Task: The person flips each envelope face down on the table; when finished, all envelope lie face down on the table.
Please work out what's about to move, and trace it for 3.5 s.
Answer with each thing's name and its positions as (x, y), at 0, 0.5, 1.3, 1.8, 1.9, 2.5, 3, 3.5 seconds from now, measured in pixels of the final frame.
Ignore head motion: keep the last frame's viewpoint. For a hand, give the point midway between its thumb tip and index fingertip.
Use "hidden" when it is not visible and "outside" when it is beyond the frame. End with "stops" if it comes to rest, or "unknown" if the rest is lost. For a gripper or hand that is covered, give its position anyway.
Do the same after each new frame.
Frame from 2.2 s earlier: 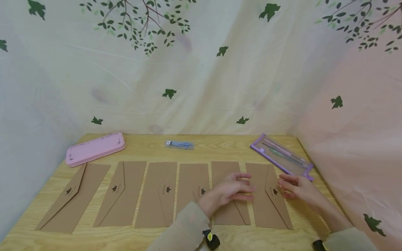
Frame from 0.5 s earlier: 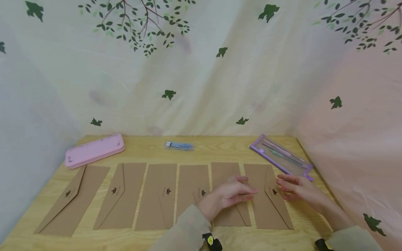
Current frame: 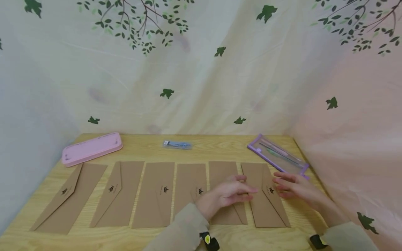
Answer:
left hand: (251, 184) (251, 184) (252, 183) (255, 181) (256, 181) (259, 181) (259, 180) (262, 182)
right hand: (277, 177) (277, 178) (276, 179) (274, 179) (274, 179) (269, 178) (267, 174) (266, 173)

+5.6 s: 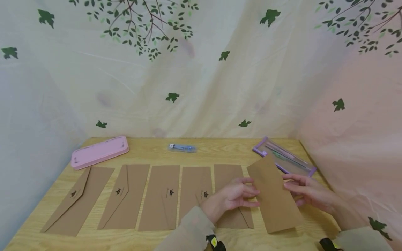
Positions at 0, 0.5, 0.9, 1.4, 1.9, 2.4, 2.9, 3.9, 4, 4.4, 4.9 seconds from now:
left hand: (257, 187) (255, 187) (255, 189) (256, 191) (257, 191) (257, 190) (257, 188) (258, 188) (259, 188) (250, 182) (225, 171)
right hand: (283, 183) (282, 181) (285, 183) (285, 185) (285, 185) (284, 181) (282, 179) (284, 181) (285, 181) (280, 177) (265, 174)

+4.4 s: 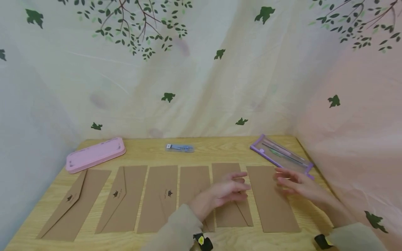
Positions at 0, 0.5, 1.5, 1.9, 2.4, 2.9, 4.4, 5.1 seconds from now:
left hand: (249, 181) (223, 170) (216, 177) stops
right hand: (278, 174) (263, 172) (247, 175) (246, 176) (243, 175) stops

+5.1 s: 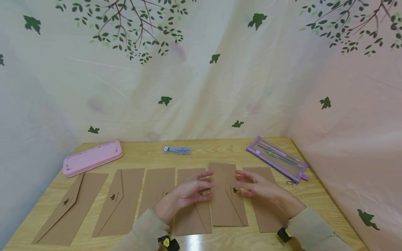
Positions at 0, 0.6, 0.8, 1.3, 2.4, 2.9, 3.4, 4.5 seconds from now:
left hand: (214, 178) (212, 177) (215, 178) (219, 180) (224, 184) stops
right hand: (237, 177) (236, 177) (236, 177) (234, 177) (229, 175) (228, 175) (228, 176) (234, 176)

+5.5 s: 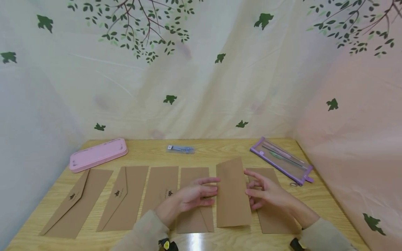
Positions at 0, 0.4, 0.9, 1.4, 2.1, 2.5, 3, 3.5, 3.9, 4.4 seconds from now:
left hand: (219, 185) (217, 185) (217, 185) (217, 185) (216, 185) (218, 185) (218, 187) (207, 176) (186, 175) (176, 182)
right hand: (246, 181) (246, 181) (246, 183) (248, 181) (249, 182) (251, 184) (251, 186) (245, 173) (232, 170) (217, 180)

